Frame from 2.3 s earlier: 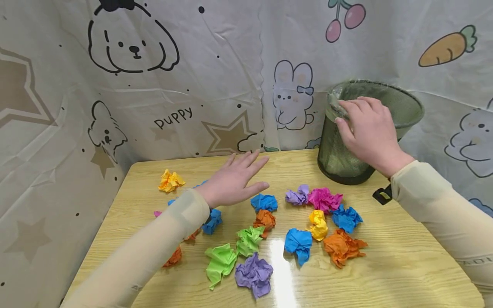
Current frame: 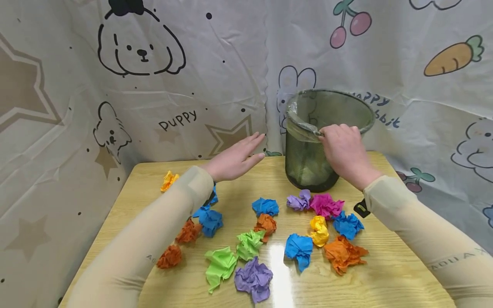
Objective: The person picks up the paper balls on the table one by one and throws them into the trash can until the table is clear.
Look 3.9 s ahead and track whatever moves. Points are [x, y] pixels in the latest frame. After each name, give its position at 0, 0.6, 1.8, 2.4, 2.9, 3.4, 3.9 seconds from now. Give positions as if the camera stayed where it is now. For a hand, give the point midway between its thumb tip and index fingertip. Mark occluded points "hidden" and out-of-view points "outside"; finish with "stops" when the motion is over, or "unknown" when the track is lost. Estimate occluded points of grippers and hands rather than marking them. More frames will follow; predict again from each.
black mesh trash can: [322, 139] [304, 140] [267, 146] [259, 148] stops
left hand: [259, 144] [253, 132] [231, 109] [223, 116] [221, 119] [222, 116] [220, 113]
right hand: [312, 138] [299, 140] [267, 149] [269, 151] [276, 148] [274, 141] [286, 114]

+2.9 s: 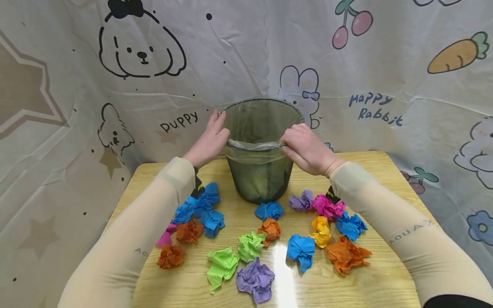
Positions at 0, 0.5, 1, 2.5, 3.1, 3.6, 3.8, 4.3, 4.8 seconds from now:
left hand: [222, 120] [222, 117] [220, 114] [211, 120] stops
right hand: [276, 149] [274, 142] [287, 114] [286, 110] [302, 137] [293, 196] [290, 203] [287, 203] [290, 193]

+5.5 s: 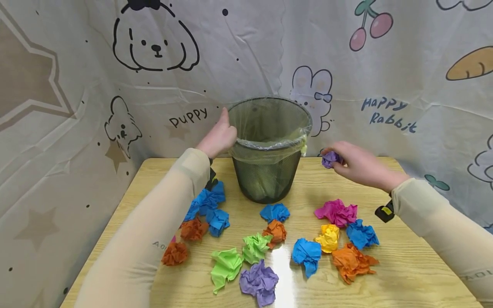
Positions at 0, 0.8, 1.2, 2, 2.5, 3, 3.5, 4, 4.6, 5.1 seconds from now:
small purple paper ball: [330, 159] [325, 109] [294, 108] [269, 125] [265, 132] hidden hidden hidden hidden hidden
right hand: [319, 160] [314, 110] [284, 110] [260, 124] [258, 126] [258, 122] [279, 113] [315, 143] [319, 201] [319, 215]

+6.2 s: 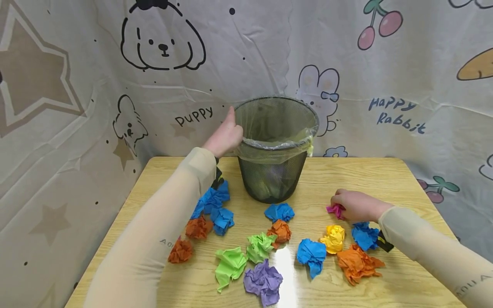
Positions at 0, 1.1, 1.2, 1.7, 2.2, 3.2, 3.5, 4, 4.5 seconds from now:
magenta paper ball: [337, 210] [345, 179] [349, 174] [356, 142] [347, 115] [288, 114] [276, 121] [271, 128] [267, 128]
right hand: [327, 208] [336, 180] [338, 175] [344, 146] [336, 120] [280, 119] [269, 125] [263, 134] [260, 130]

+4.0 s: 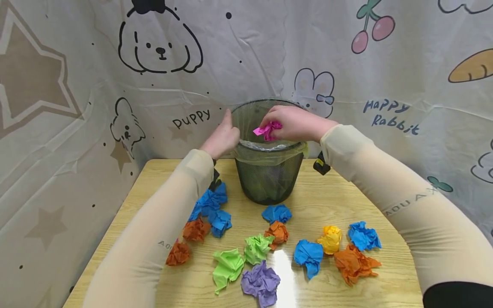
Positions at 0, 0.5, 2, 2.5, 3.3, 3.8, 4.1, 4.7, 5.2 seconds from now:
magenta paper ball: [267, 130] [264, 130] [258, 170] stops
blue paper ball: [364, 236] [364, 236] [364, 236] [364, 236] [364, 236] [363, 237] [362, 238] [362, 234] [363, 214]
right hand: [260, 136] [257, 132] [314, 127] [337, 165] [345, 229] [343, 238] [344, 239] [345, 231] [346, 211]

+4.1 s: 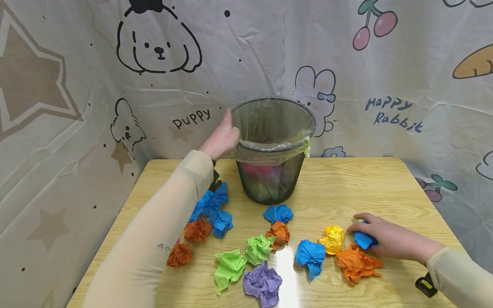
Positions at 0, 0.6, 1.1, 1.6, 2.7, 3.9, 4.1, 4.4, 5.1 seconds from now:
blue paper ball: [364, 239] [364, 234] [365, 214] [365, 194] [355, 131] [286, 113] [280, 117] [276, 119] [272, 129]
right hand: [346, 239] [347, 230] [348, 210] [349, 192] [338, 129] [275, 114] [272, 118] [267, 121] [258, 123]

